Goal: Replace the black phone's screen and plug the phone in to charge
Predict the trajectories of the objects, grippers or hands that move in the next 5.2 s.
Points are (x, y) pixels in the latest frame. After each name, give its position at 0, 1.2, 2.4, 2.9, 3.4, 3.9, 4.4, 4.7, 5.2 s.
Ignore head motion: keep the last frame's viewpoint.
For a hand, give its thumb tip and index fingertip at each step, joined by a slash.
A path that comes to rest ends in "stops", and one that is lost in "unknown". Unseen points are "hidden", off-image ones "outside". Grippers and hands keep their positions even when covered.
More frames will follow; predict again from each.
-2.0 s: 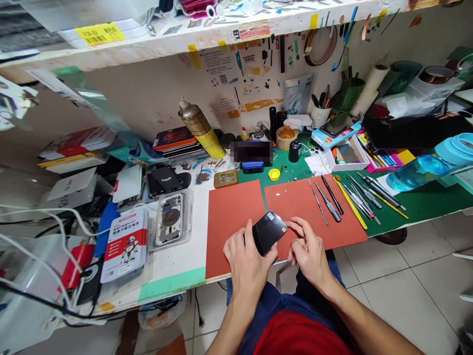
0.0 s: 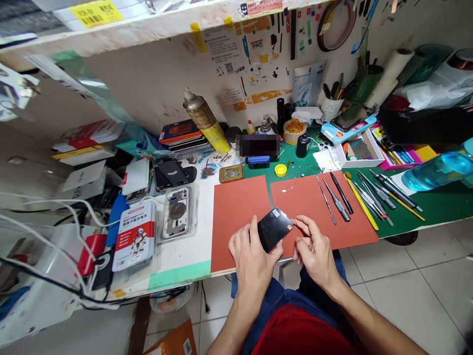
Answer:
black phone with replacement screen: (273, 229) (272, 230) (272, 229) (271, 230) (265, 235) stops
left hand: (272, 238)/(256, 217) (271, 238)/(256, 217) (272, 239)/(256, 217) (272, 238)/(255, 216) (256, 250)/(240, 226) (246, 269)/(227, 242) (251, 265)/(239, 236) (251, 266)/(238, 237) (250, 262)/(239, 234)
right hand: (298, 241)/(295, 220) (298, 240)/(295, 221) (297, 239)/(295, 220) (297, 240)/(295, 221) (295, 234)/(295, 221) (319, 267)/(316, 261) (295, 246)/(283, 216) (291, 232)/(260, 210) (281, 229)/(260, 203)

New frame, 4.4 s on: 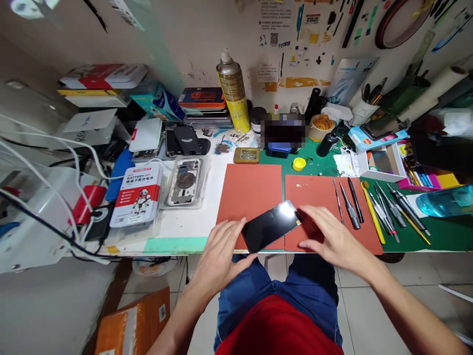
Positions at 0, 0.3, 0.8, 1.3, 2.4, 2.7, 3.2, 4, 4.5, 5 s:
black phone with replacement screen: (271, 227) (269, 228) (269, 226) (270, 225) (260, 230) (259, 230) (259, 229) (263, 225) (263, 225) (260, 228)
clear protective film: hidden hidden hidden (287, 219) (268, 224) (268, 224) (267, 223) (278, 217) (278, 218) (268, 223)
left hand: (253, 250)/(247, 219) (252, 251)/(247, 220) (253, 247)/(249, 217) (245, 229)/(251, 220) stops
right hand: (302, 241)/(298, 209) (299, 227)/(274, 199) (292, 222)/(276, 192) (294, 212)/(299, 219) (271, 218)/(273, 219) (271, 217)/(272, 220) (267, 217)/(272, 221) (282, 209)/(285, 209) (282, 208)/(285, 209) (270, 217)/(272, 218)

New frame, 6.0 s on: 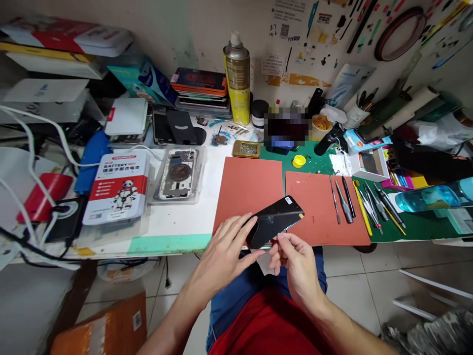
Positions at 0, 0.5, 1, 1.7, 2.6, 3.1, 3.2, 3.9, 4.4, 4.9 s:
black phone with replacement screen: (273, 221) (275, 222) (283, 216) (285, 215) (285, 215) (285, 215) (285, 215) (285, 212) (288, 219) (226, 292)
clear protective film: (267, 251) (275, 262) hidden hidden hidden hidden hidden hidden hidden hidden
left hand: (259, 247)/(259, 219) (267, 242)/(263, 212) (283, 224)/(275, 197) (282, 224)/(278, 195) (280, 224)/(279, 195) (281, 224)/(278, 195) (281, 224)/(278, 195) (285, 220)/(269, 194) (290, 219)/(272, 205) (171, 264)/(219, 228)
right hand: (278, 232)/(273, 243) (275, 262)/(274, 264) unknown

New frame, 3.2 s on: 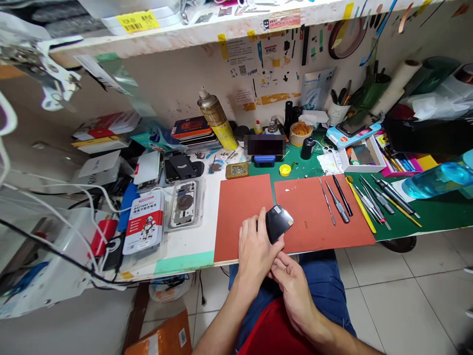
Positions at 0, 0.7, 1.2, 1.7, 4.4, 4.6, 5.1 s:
black phone with replacement screen: (276, 225) (274, 222) (275, 229) (221, 302) (167, 322) (216, 257) (244, 230)
thin white charging cable: hidden hidden hidden hidden hidden (230, 328) (208, 303)
left hand: (275, 234)/(266, 208) (277, 230)/(259, 207) (274, 229)/(262, 218) (174, 281)/(214, 246) (102, 342)/(146, 286) (175, 252)/(205, 226) (217, 217)/(235, 202)
right hand: (267, 260)/(262, 254) (265, 270)/(264, 237) (283, 241)/(276, 228) (234, 299)/(230, 291) unknown

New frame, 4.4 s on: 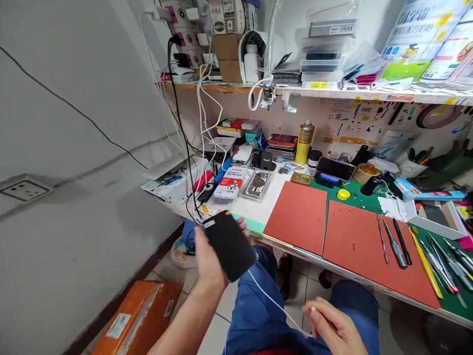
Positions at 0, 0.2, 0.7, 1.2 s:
black phone with replacement screen: (228, 246) (272, 224) (295, 220) (296, 220)
thin white charging cable: hidden (273, 275) (269, 242) (268, 241)
left hand: (200, 228)/(228, 214) (252, 204)/(275, 198) (280, 199)/(296, 195) (280, 199)/(297, 197)

